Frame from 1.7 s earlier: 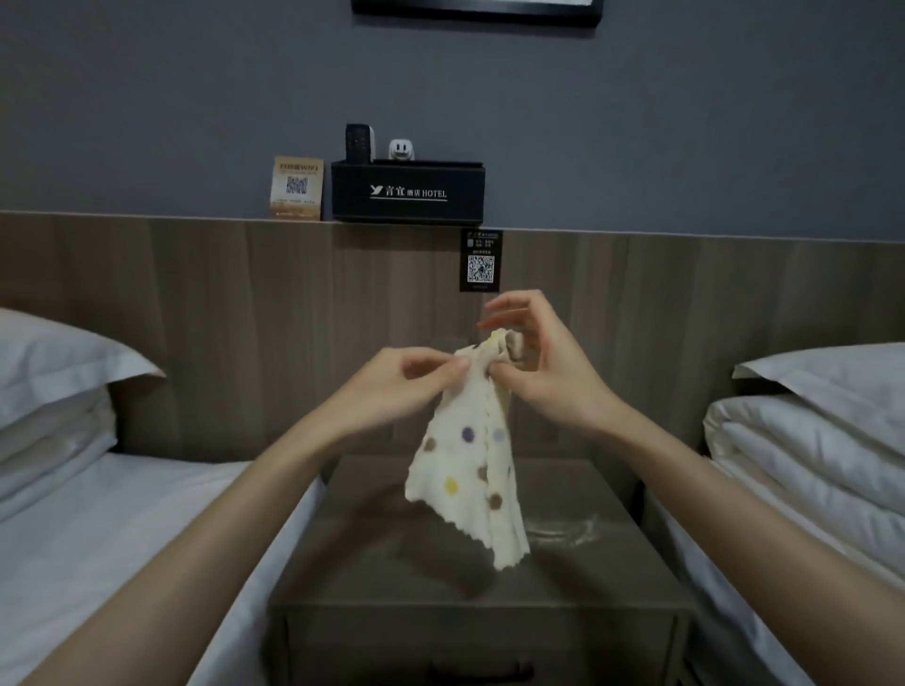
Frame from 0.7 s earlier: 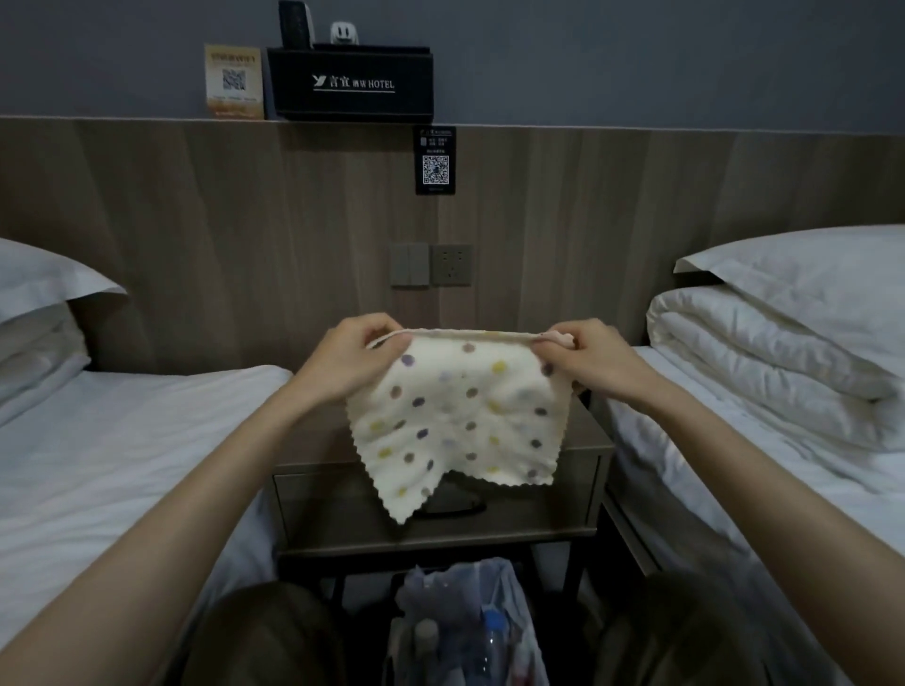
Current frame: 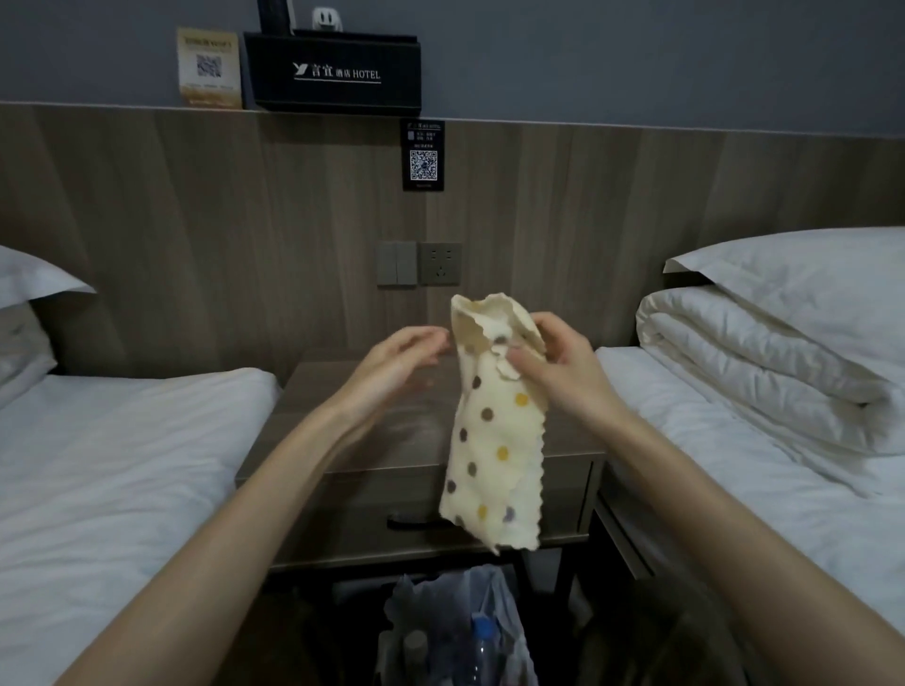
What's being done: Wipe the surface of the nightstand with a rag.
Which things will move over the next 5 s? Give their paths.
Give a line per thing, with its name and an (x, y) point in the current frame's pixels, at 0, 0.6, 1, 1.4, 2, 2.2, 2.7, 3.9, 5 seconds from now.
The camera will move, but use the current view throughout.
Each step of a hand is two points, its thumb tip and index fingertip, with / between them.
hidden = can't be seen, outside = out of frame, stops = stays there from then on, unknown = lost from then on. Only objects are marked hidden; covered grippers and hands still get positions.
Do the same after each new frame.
cream polka-dot rag: (496, 421) (468, 389) (472, 394) (540, 366) (546, 382) (540, 353) (511, 342) (530, 396) (502, 341)
left hand: (450, 334)/(452, 331) (444, 371)/(450, 368) (450, 354)/(461, 350) (444, 381)/(450, 370) (458, 419)/(454, 408) (450, 396)/(446, 385) (432, 380)/(426, 364) (445, 383)/(433, 374) (444, 369)/(444, 362)
right hand: (504, 349)/(505, 330) (519, 365)/(502, 349) (485, 380)/(486, 344) (545, 352)/(558, 344) (553, 388)/(549, 380) (552, 360)/(545, 351) (501, 348)/(491, 345) (536, 388)/(524, 391) (482, 348)/(475, 345)

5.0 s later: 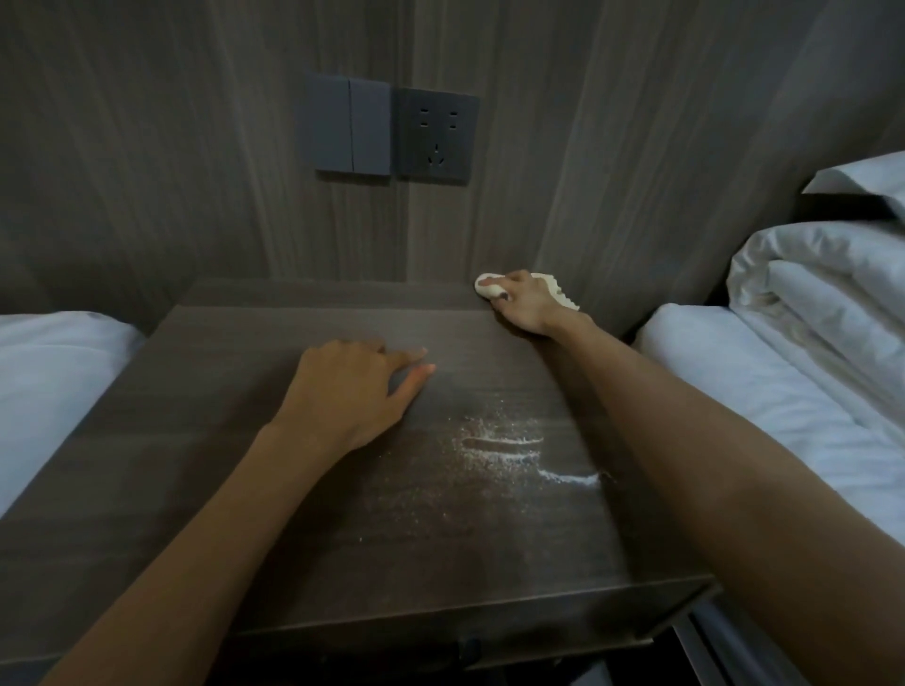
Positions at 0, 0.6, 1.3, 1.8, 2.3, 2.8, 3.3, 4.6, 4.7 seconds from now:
cream polka-dot rag: (526, 287) (527, 359) (679, 422) (640, 443) (650, 450) (614, 489) (610, 617) (495, 428) (500, 462)
left hand: (433, 363)/(433, 333) (415, 387)/(412, 349) (344, 623)/(359, 525) outside outside outside outside outside outside
right hand: (495, 297)/(483, 288) (511, 378)/(482, 370) (694, 430)/(634, 390) (651, 473)/(649, 426) (640, 477)/(620, 420) (604, 517)/(558, 466) (645, 661)/(603, 645) (478, 448)/(446, 466) (490, 489)/(445, 490)

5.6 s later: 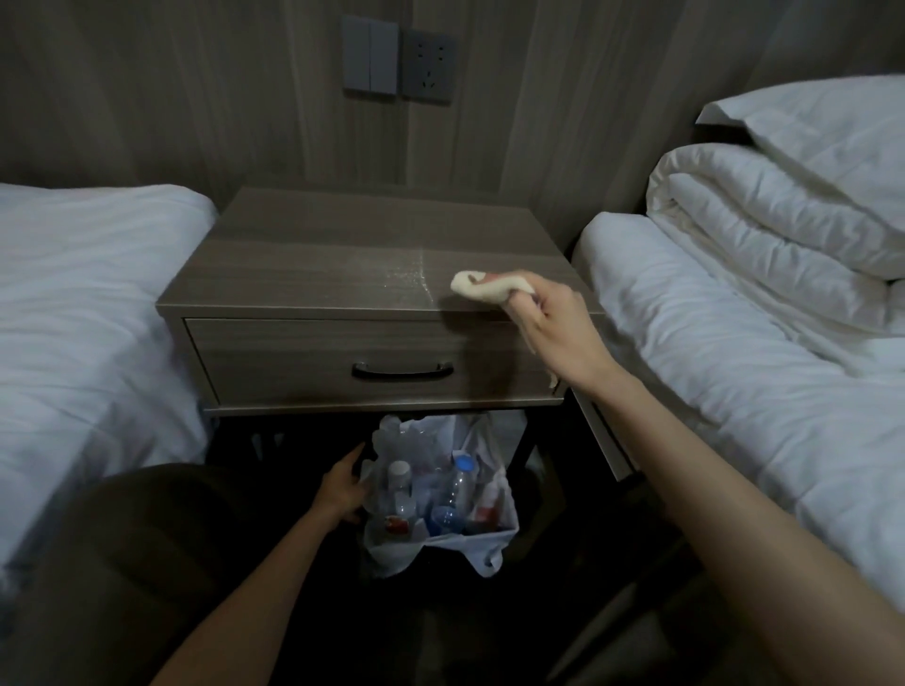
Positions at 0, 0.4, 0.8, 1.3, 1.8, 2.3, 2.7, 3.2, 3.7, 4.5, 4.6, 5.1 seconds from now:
cream polka-dot rag: (495, 289) (546, 214) (510, 227) (483, 203) (448, 189) (430, 213) (438, 277) (543, 244) (530, 233) (444, 184) (416, 182) (374, 186)
left hand: (382, 470)/(364, 440) (393, 432)/(397, 406) (330, 277)/(323, 259) (338, 252)/(327, 231) (341, 260)/(327, 230) (327, 261)/(319, 233) (320, 262)/(317, 235) (318, 266)/(317, 236) (339, 248)/(330, 218) (331, 238)/(325, 216) (330, 242)/(326, 220) (310, 239)/(307, 218)
right hand: (508, 295)/(477, 288) (559, 202)/(540, 198) (516, 212)/(509, 210) (465, 185)/(462, 200) (424, 178)/(419, 193) (404, 213)/(398, 227) (434, 298)/(394, 299) (570, 217)/(552, 239) (530, 222)/(534, 224) (437, 183)/(446, 185) (409, 182)/(417, 177) (366, 195)/(369, 195)

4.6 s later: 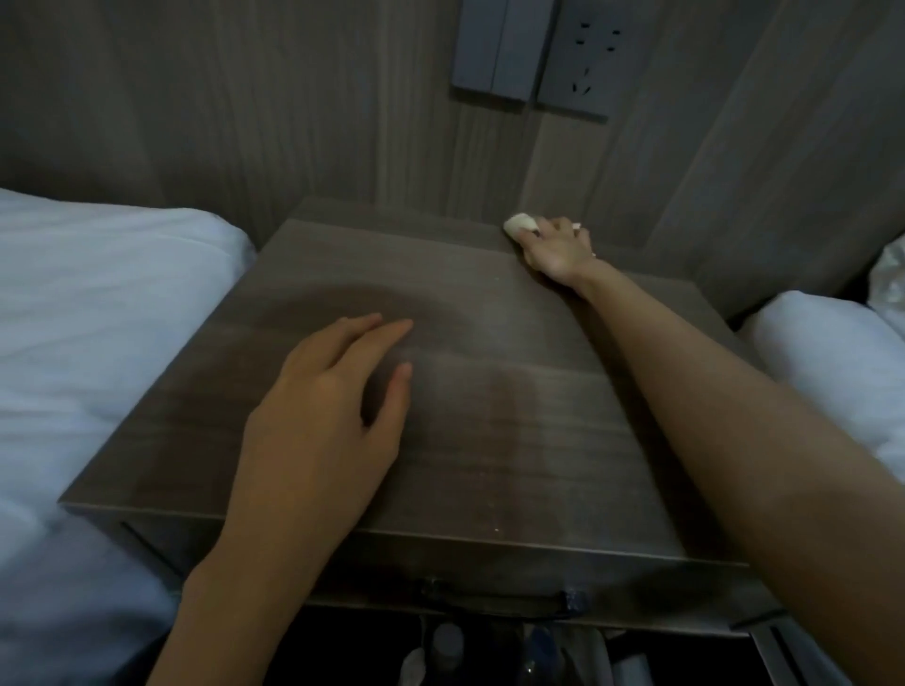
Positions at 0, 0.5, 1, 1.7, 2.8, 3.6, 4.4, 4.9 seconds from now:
cream polka-dot rag: (530, 226) (472, 231) (483, 403) (596, 421) (559, 398) (559, 400) (540, 184) (525, 230)
trash bin with white liner and bottles: (502, 656) (502, 656) (502, 656) (502, 656) (495, 642) (418, 635) stops
left hand: (406, 373)/(403, 319) (370, 367)/(370, 315) (279, 414)/(272, 346) (224, 447)/(218, 374) outside/(411, 638) outside/(344, 606) (222, 311)/(215, 277) (242, 293)/(233, 270)
right hand: (523, 228)/(530, 218) (459, 245)/(461, 239) (482, 447)/(439, 422) (631, 408)/(570, 383) (528, 425)/(516, 372) (524, 432)/(503, 384) (560, 199)/(544, 174) (497, 226)/(503, 233)

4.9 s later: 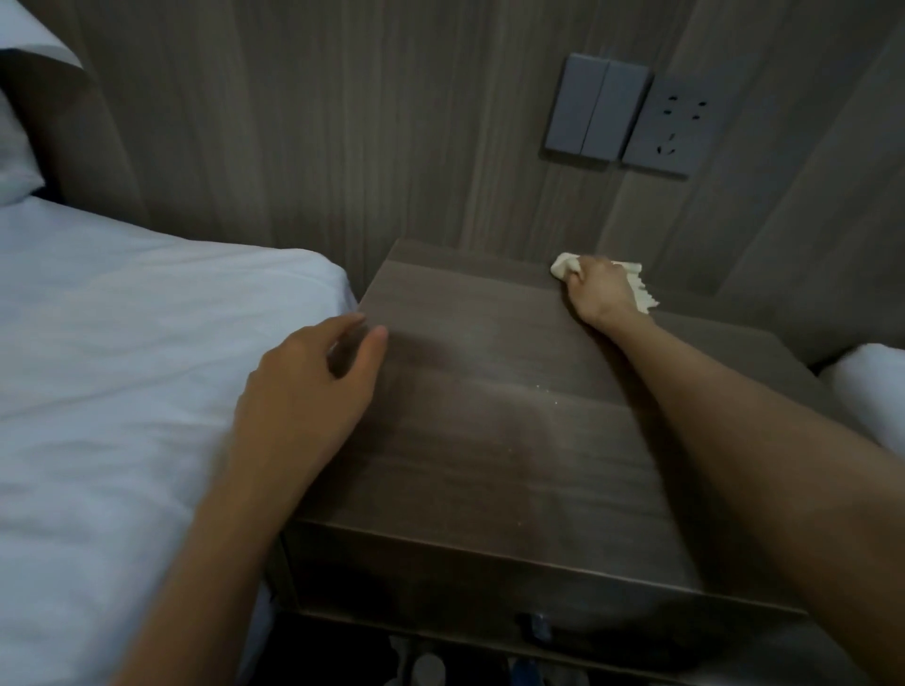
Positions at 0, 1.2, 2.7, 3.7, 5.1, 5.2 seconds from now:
cream polka-dot rag: (601, 276) (564, 482) (446, 245) (397, 498) (505, 262) (494, 269)
left hand: (380, 328)/(362, 307) (329, 358)/(331, 330) (314, 348)/(318, 322) (280, 406)/(289, 366) (362, 373)/(354, 334) (361, 373)/(354, 334)
right hand: (575, 272)/(577, 278) (540, 538)/(488, 510) (408, 236)/(399, 252) (373, 552)/(336, 557) (465, 257)/(464, 265) (446, 259)/(451, 284)

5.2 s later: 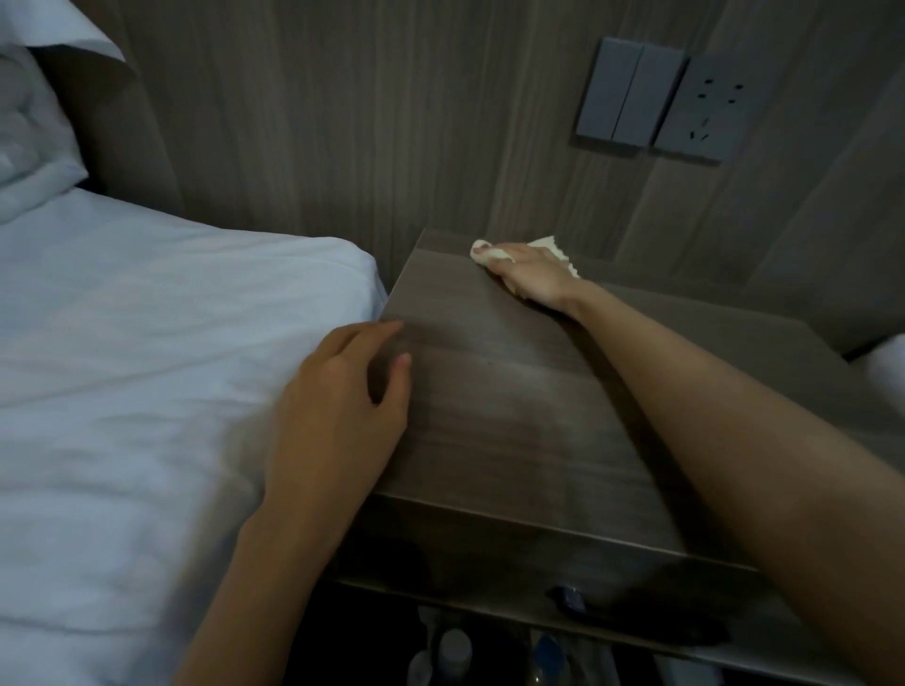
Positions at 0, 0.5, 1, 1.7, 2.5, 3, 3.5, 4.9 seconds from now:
cream polka-dot rag: (523, 256) (516, 423) (748, 499) (650, 451) outside outside hidden outside
left hand: (403, 354)/(394, 317) (381, 365)/(381, 334) (425, 410)/(435, 361) (462, 437)/(469, 378) (461, 678)/(484, 619) outside unknown
right hand: (476, 246)/(480, 271) (492, 481)/(455, 443) (776, 467)/(743, 488) (633, 462)/(584, 423) outside outside unknown

